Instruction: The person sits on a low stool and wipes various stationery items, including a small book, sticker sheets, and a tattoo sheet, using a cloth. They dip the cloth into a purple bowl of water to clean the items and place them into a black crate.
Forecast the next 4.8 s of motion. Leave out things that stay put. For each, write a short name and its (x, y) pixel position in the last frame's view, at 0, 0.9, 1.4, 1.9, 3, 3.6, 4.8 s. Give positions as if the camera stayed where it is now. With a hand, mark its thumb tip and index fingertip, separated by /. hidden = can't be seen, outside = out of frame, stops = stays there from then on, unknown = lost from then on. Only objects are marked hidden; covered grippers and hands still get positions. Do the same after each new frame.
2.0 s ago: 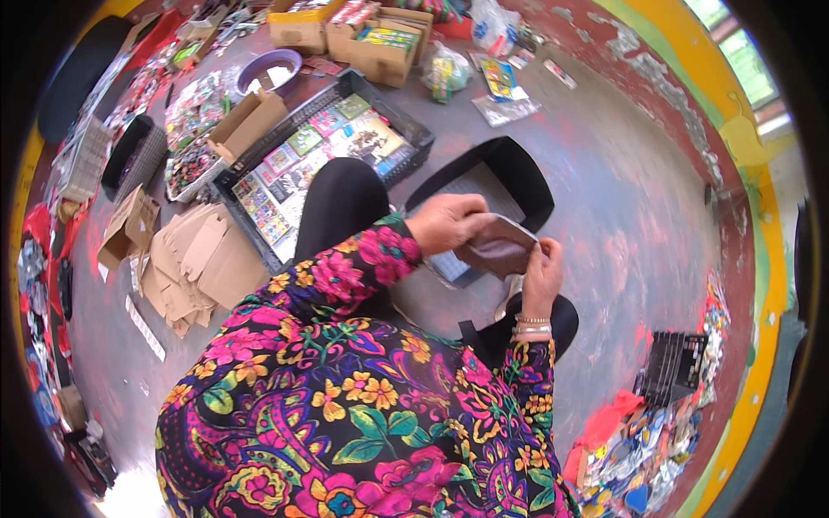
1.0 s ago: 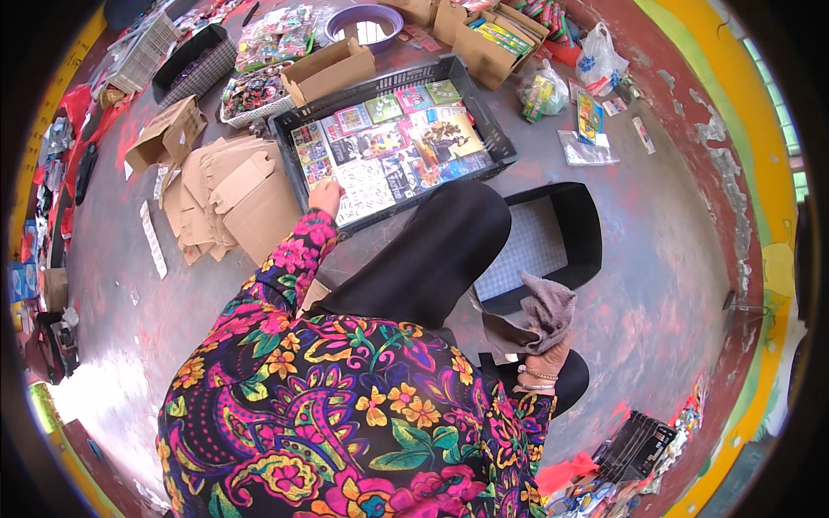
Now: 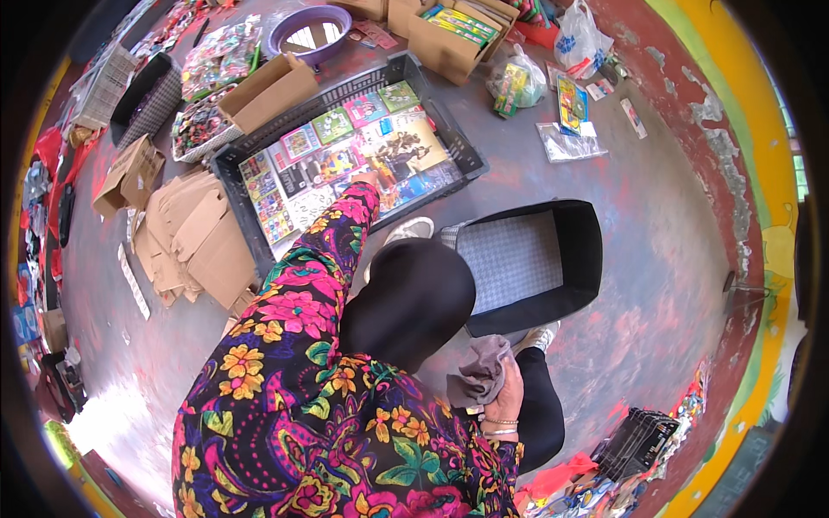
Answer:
grey-purple cloth: (481, 372) (559, 370) (635, 360) (626, 334) (623, 373) (605, 361) (583, 351)
small orange book with illustrated cover: (403, 149) (413, 144) (546, 193) (613, 340) (603, 333) (567, 335) (563, 351)
left hand: (374, 173)/(376, 181) (370, 155)/(367, 154) (491, 167)/(523, 164) (564, 315)/(578, 300) (582, 273)/(602, 280) (590, 284)/(591, 241) (569, 330)/(573, 320)
right hand: (506, 358)/(499, 348) (429, 360)/(435, 355) (669, 387)/(670, 357) (613, 333)/(638, 312) (639, 361)/(655, 348) (629, 344)/(625, 330) (610, 331)/(603, 319)

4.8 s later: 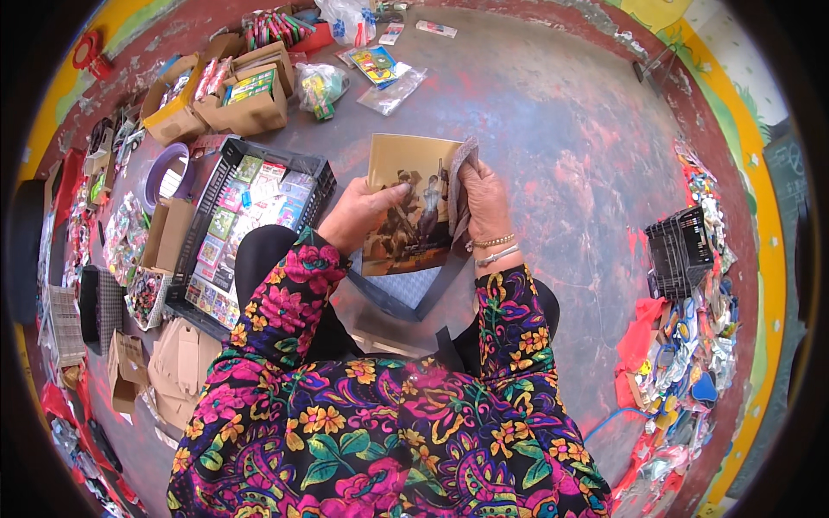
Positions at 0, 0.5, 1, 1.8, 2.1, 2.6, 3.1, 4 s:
grey-purple cloth: (461, 194) (430, 215) (441, 212) (462, 203) (425, 175) (436, 168) (430, 213) (481, 272)
small orange book with illustrated cover: (412, 203) (356, 156) (368, 150) (362, 164) (414, 206) (380, 204) (394, 195) (406, 214)
left hand: (405, 187)/(415, 180) (337, 137)/(350, 129) (351, 141)/(361, 129) (343, 143)/(365, 133) (402, 182)/(428, 180) (392, 181)/(421, 180) (375, 170)/(410, 168) (392, 214)/(394, 208)
right hand: (462, 159)/(450, 158) (429, 185)/(421, 178) (444, 180)/(440, 168) (484, 175)/(471, 165) (400, 205)/(408, 169) (416, 189)/(425, 158) (439, 175)/(448, 153) (496, 246)/(488, 242)

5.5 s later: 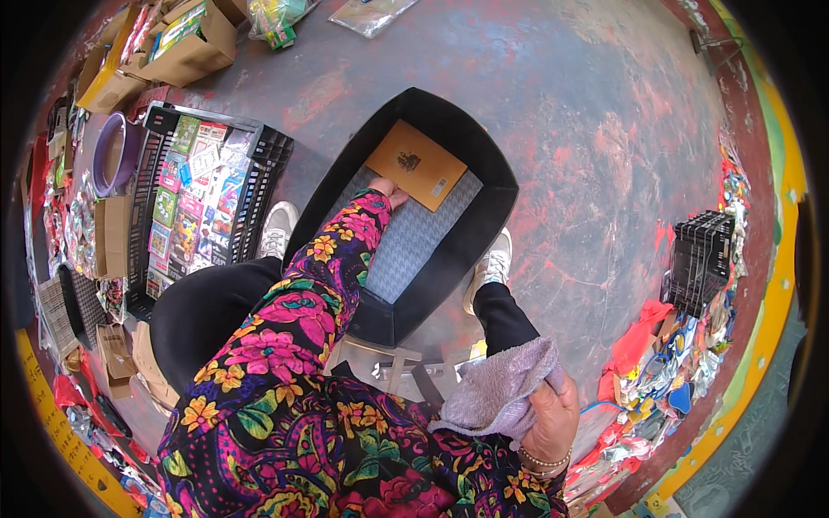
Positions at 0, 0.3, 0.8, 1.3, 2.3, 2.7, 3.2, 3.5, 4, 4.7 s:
grey-purple cloth: (503, 388) (497, 389) (522, 364) (465, 390) (477, 383) (489, 393) (492, 395) (483, 383) (449, 416) (451, 391)
small orange book with illustrated cover: (416, 164) (431, 257) stops
folded colorful sticker strip: (158, 284) (158, 284) (158, 284) (158, 284) (158, 284) (158, 284) (194, 287) (170, 330) (116, 351) (326, 410)
left hand: (401, 175)/(403, 176) (392, 183)/(393, 187) (374, 296)/(373, 292) (398, 320)/(395, 312) (236, 299)/(238, 296) (234, 302)/(234, 306) (221, 294)/(225, 295) (173, 326)/(168, 317) (90, 398)/(81, 386) (189, 389)/(194, 370)
right hand: (534, 376)/(520, 358) (535, 374)/(521, 349) (588, 333)/(571, 322) (515, 367)/(500, 358) (490, 351)/(488, 316) (499, 368)/(496, 336) (496, 372)/(490, 341) (486, 367)/(480, 337) (433, 408)/(445, 370) (465, 376)/(453, 327)

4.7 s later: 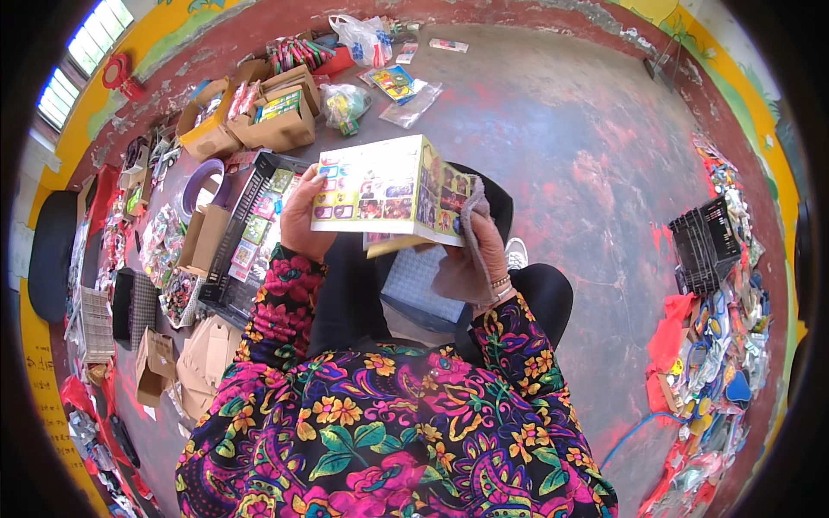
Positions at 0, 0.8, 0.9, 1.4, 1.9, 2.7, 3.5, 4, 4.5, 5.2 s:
grey-purple cloth: (466, 253) (398, 263) (395, 265) (442, 262) (526, 228) (410, 210) (475, 226) (452, 277) (431, 313) (422, 312)
folded colorful sticker strip: (391, 192) (394, 220) (390, 224) (385, 214) (376, 239) (392, 253) (398, 246) (377, 237) (367, 190) (356, 198)
left hand: (318, 177)/(331, 163) (379, 196)/(422, 201) (372, 194)/(418, 198) (383, 217)/(395, 186) (374, 226)/(396, 191) (403, 236)/(416, 195) (390, 214)/(410, 201) (373, 207)/(389, 188) (336, 129)/(369, 122) (340, 153)/(355, 126)
right hand: (468, 214)/(456, 195) (406, 286)/(392, 274) (405, 292)/(390, 281) (464, 263)/(453, 244) (572, 208)/(549, 189) (399, 256)/(399, 219) (511, 198)/(487, 197) (431, 265)/(433, 236) (428, 291)/(430, 285) (444, 250)/(433, 259)

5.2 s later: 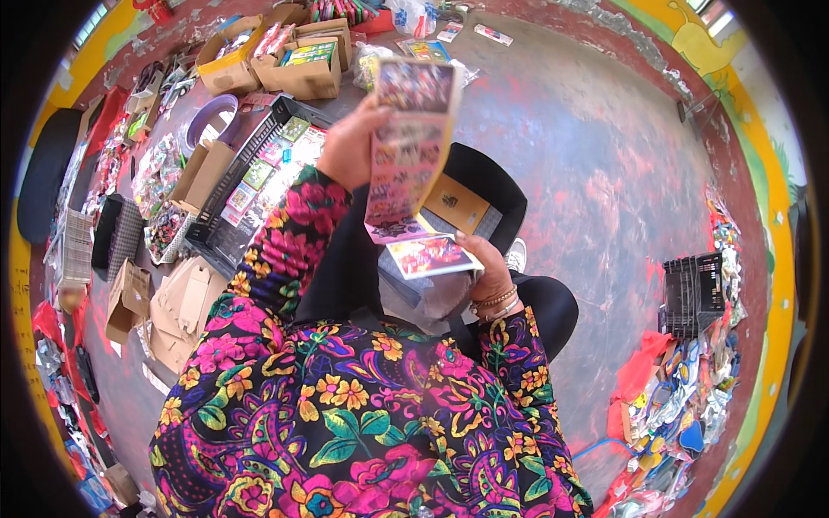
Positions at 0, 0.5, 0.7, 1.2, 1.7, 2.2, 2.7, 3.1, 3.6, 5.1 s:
grey-purple cloth: (427, 291) (455, 247) (453, 246) (496, 207) (476, 270) (446, 288) (504, 224) (474, 238) (503, 267) (463, 208)
folded colorful sticker strip: (408, 168) (454, 177) (449, 173) (437, 194) (456, 248) (441, 271) (442, 204) (453, 198) (479, 195) (468, 182)
left hand: (383, 112)/(404, 87) (437, 198)/(455, 176) (439, 190)/(452, 176) (434, 190)/(446, 180) (465, 249)/(478, 247) (454, 255)/(465, 252) (436, 190)/(449, 181) (442, 192)/(453, 182) (453, 185)/(474, 182) (469, 255)/(479, 220)
right hand: (463, 234)/(449, 240) (488, 208)/(461, 200) (491, 206)/(457, 200) (499, 212)/(513, 174) (482, 206)/(488, 200) (457, 214)/(460, 199) (543, 205)/(520, 185) (489, 210)/(490, 189) (451, 225)/(455, 202) (465, 218)/(474, 185)

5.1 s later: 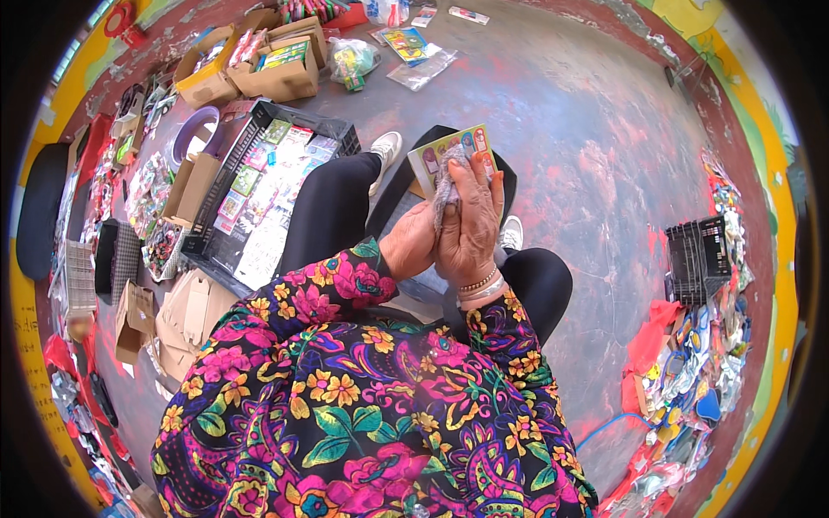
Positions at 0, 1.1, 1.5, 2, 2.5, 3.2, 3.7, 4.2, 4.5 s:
grey-purple cloth: (447, 188) (549, 254) (535, 289) (527, 328) (522, 333) (494, 220) (445, 208) (462, 226) (470, 247)
folded colorful sticker strip: (453, 162) (415, 184) (417, 227) (416, 260) (418, 265) (400, 221) stops
left hand: (459, 236)/(467, 199) (414, 173)/(421, 166) (410, 219)/(421, 214) (399, 263)/(394, 263) (412, 277)/(418, 254) (481, 241)/(487, 249) (402, 187)/(402, 188) (510, 293)/(515, 277) (325, 185)/(328, 181)
right hand: (450, 197)/(455, 163) (590, 226)/(577, 216) (570, 263)/(555, 251) (567, 294)/(547, 284) (563, 298)/(540, 289) (545, 199)/(529, 176) (504, 188)/(502, 175) (460, 206)/(478, 179) (449, 214)/(462, 185)

